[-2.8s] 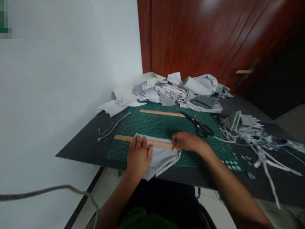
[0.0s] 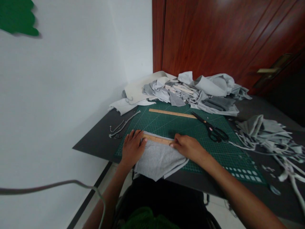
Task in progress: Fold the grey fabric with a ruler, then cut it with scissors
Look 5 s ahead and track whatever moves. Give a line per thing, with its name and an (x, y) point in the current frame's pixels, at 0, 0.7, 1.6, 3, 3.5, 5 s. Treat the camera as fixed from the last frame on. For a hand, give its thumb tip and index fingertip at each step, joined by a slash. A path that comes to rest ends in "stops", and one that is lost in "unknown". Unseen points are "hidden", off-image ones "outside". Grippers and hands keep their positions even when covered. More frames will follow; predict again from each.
grey fabric piece: (159, 156) (158, 156) (161, 159) (166, 158) (163, 158) (166, 162)
left hand: (144, 139)/(145, 132) (142, 139)/(141, 131) (178, 168)/(173, 145) (178, 171)/(172, 146) (175, 166)/(172, 146) (175, 170)/(170, 146)
right hand: (172, 144)/(175, 144) (171, 144)/(175, 143) (173, 147)/(175, 144) (196, 157)/(196, 147) (181, 158)/(182, 158) (190, 172)/(188, 164)

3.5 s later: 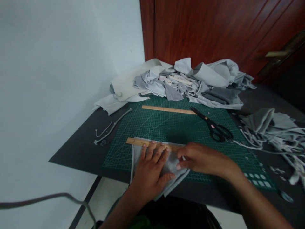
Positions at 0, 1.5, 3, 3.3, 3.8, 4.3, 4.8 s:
grey fabric piece: (159, 165) (163, 169) (156, 156) (156, 160) (158, 166) (157, 167) (154, 167)
wooden ruler: (164, 147) (163, 147) (158, 134) (158, 137) (159, 141) stops
left hand: (174, 176)/(170, 151) (173, 181)/(167, 151) (158, 150)/(160, 137) (161, 157)/(161, 141) (165, 165)/(162, 145) (152, 155)/(154, 142) (136, 148)/(131, 134)
right hand: (180, 166)/(182, 167) (191, 181)/(188, 172) (164, 180)/(171, 179) (162, 170)/(161, 169) (168, 164)/(173, 167) (179, 147)/(176, 147) (181, 148)/(179, 148)

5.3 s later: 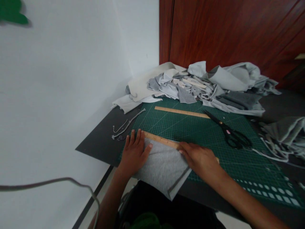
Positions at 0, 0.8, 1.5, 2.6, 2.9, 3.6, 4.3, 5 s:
grey fabric piece: (163, 166) (163, 166) (162, 165) (168, 168) stops
wooden ruler: (173, 144) (174, 146) (176, 146) (178, 148) stops
left hand: (149, 145)/(144, 133) (146, 144)/(141, 133) (147, 143)/(142, 131) (183, 173)/(177, 149) (184, 176)/(178, 149) stops
right hand: (183, 151)/(180, 148) (189, 152)/(181, 149) (185, 150)/(181, 149) (189, 180)/(190, 182) (196, 164)/(203, 171) (204, 155)/(206, 154) (203, 156)/(207, 155) (203, 157)/(207, 154)

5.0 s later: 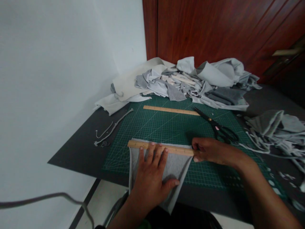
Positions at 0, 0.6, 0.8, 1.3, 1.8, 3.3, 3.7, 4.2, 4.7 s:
small pink tailor's chalk: hidden hidden hidden hidden hidden (190, 134) (170, 156) (157, 191) (146, 194)
left hand: (178, 181)/(167, 151) (178, 184)/(167, 151) (178, 185)/(167, 151) (179, 184)/(167, 150) (179, 184)/(167, 151) (178, 184)/(167, 150) (180, 185)/(170, 153) (171, 180)/(168, 155) (173, 175)/(171, 154)
right hand: (194, 157)/(198, 154) (194, 159)/(196, 153) (194, 158)/(195, 152) (195, 156)/(197, 154) (195, 156)/(197, 154) (188, 135)/(185, 132) (169, 160)/(166, 156) (154, 190)/(153, 190) (145, 194)/(141, 195)

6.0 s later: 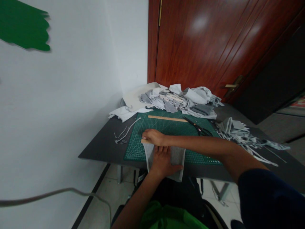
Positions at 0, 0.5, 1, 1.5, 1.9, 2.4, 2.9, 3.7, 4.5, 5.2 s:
small pink tailor's chalk: (144, 138) (149, 138) (146, 138) (150, 138) (158, 139) (166, 139) (176, 140) (187, 140) (149, 137) (148, 138)
right hand: (146, 139)/(145, 141) (152, 140)/(151, 142) (148, 139)/(146, 141) (152, 139)/(151, 141) (160, 139)/(158, 141) (168, 140)/(167, 142) (178, 140)/(177, 143) (187, 138)/(184, 141) (150, 137)/(148, 139) (149, 138)/(149, 140)

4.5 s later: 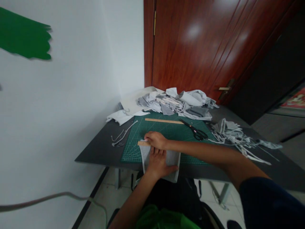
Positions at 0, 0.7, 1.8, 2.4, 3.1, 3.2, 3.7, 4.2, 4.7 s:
grey fabric piece: (161, 160) (162, 161) (161, 159) (161, 159) (163, 159) (163, 159) (163, 158) (163, 157) (168, 153)
wooden ruler: (164, 148) (164, 147) (164, 144) (166, 144) (166, 143) (167, 142) (169, 139) (171, 137) (173, 129)
small pink tailor's chalk: (146, 139) (145, 141) hidden (167, 137) hidden hidden hidden hidden hidden
left hand: (178, 167)/(167, 146) (178, 166)/(167, 147) (178, 167)/(166, 145) (178, 168)/(166, 145) (177, 167)/(168, 146) (177, 166)/(168, 145) (175, 162)/(164, 144) (173, 168)/(166, 144) (179, 164)/(179, 149)
right hand: (147, 139)/(145, 141) (146, 141)/(146, 143) (184, 145)/(183, 146) (164, 129)/(164, 134) (173, 145)/(173, 143) (173, 144)/(173, 143) (174, 141)/(174, 140) (177, 140)/(177, 139) (178, 132)/(178, 135)

